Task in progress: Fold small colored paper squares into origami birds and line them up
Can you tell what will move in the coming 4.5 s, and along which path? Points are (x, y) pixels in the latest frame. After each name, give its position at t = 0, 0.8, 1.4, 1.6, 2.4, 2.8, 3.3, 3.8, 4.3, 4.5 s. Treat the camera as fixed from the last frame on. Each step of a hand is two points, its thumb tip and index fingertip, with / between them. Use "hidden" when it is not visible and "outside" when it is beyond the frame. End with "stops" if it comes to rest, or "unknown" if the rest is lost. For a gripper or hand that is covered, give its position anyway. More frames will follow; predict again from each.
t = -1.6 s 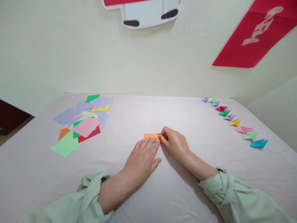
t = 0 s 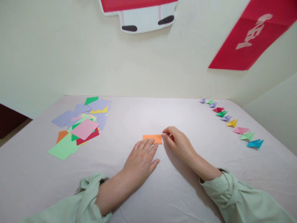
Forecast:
left hand: (157, 159)/(158, 145) (149, 156)/(152, 145) (141, 156)/(145, 146) (141, 156)/(145, 147) (155, 156)/(157, 145) (146, 154)/(148, 147) (144, 152)/(146, 140) (144, 149)/(149, 141) (141, 143)/(146, 138) (139, 141)/(144, 137)
right hand: (166, 135)/(162, 134) (162, 152)/(154, 146) (168, 150)/(162, 149) (169, 149)/(163, 150) (166, 149)/(162, 150) (165, 149)/(162, 150) (163, 135)/(159, 131) (155, 140)/(154, 139) (158, 137)/(155, 135) (160, 143)/(150, 134)

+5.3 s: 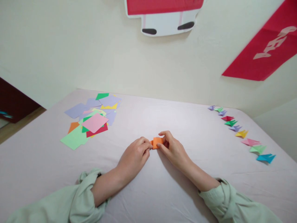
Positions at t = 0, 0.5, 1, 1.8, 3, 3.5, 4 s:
left hand: (147, 149)/(154, 150) (148, 158)/(154, 152) (151, 162)/(154, 154) stops
right hand: (161, 144)/(159, 137) (159, 145)/(158, 146) (158, 145)/(156, 146) (158, 144)/(156, 144) (158, 143)/(157, 145) (160, 142)/(160, 143) (161, 143)/(160, 143)

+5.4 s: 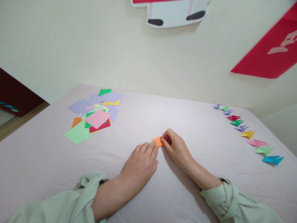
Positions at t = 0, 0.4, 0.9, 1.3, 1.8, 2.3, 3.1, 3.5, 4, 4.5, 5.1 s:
left hand: (155, 160)/(158, 147) (155, 159)/(157, 145) (152, 155)/(157, 147) (151, 155)/(156, 148) (152, 149)/(157, 148) (151, 150)/(157, 149) (152, 146)/(156, 147) (153, 147)/(155, 147) (155, 149)/(161, 147) (152, 153)/(156, 153) (146, 145)/(153, 149)
right hand: (164, 140)/(163, 140) (163, 139)/(163, 140) (165, 150)/(157, 147) (169, 154)/(162, 147) (164, 155)/(159, 151) (160, 157)/(156, 152) (165, 147)/(164, 147) (164, 145)/(163, 145) (167, 144)/(163, 143) (167, 143)/(163, 143) (160, 149)/(156, 150)

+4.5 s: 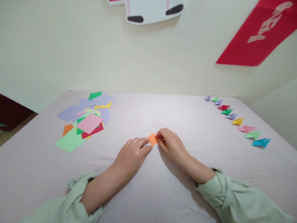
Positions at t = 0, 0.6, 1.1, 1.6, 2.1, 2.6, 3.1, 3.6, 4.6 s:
orange origami paper: (153, 139) (152, 138) (152, 137) (150, 142) (154, 139) (151, 134) (154, 131) (155, 135) (154, 133)
left hand: (148, 151)/(152, 150) (140, 144)/(147, 147) (140, 144)/(147, 146) (141, 144)/(148, 146) (151, 145)/(151, 136) (148, 135)/(148, 135) (150, 131)/(148, 138) (152, 134)/(152, 137) (152, 136)/(156, 136)
right hand: (161, 139)/(158, 140) (155, 146)/(152, 148) (155, 146)/(151, 145) (153, 142)/(147, 140) (161, 135)/(155, 129) (156, 136)/(154, 140) (155, 134)/(157, 141) (157, 133)/(156, 135) (156, 133)/(157, 137)

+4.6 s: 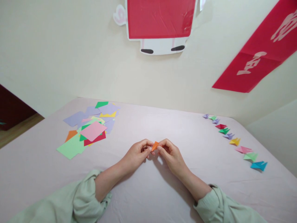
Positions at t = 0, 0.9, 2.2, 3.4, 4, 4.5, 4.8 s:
left hand: (153, 149)/(156, 149) (156, 151)/(157, 152) (157, 150)/(156, 159) (155, 148)/(155, 155) (155, 147)/(152, 154) stops
right hand: (158, 146)/(158, 150) (157, 145)/(160, 148) (158, 145)/(158, 150) (156, 147)/(159, 151) (162, 141)/(158, 148) (156, 148)/(157, 151) (156, 149)/(157, 152)

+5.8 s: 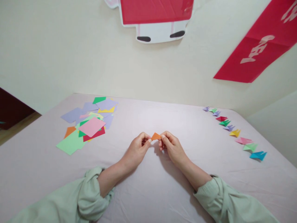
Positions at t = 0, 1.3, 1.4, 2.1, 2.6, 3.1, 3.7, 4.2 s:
orange origami paper: (156, 137) (156, 142) (155, 141) (155, 142) (153, 140) (154, 144) stops
left hand: (152, 140)/(152, 143) (154, 145)/(154, 145) (154, 143)/(152, 144) (154, 143)/(152, 144) (150, 140)/(150, 138) (148, 141)/(149, 140) (157, 146)/(155, 142) (153, 146)/(157, 142)
right hand: (161, 134)/(161, 142) (160, 137)/(157, 137) (160, 137)/(158, 136) (156, 142)/(155, 138) (157, 141)/(155, 136) (158, 139)/(156, 136) stops

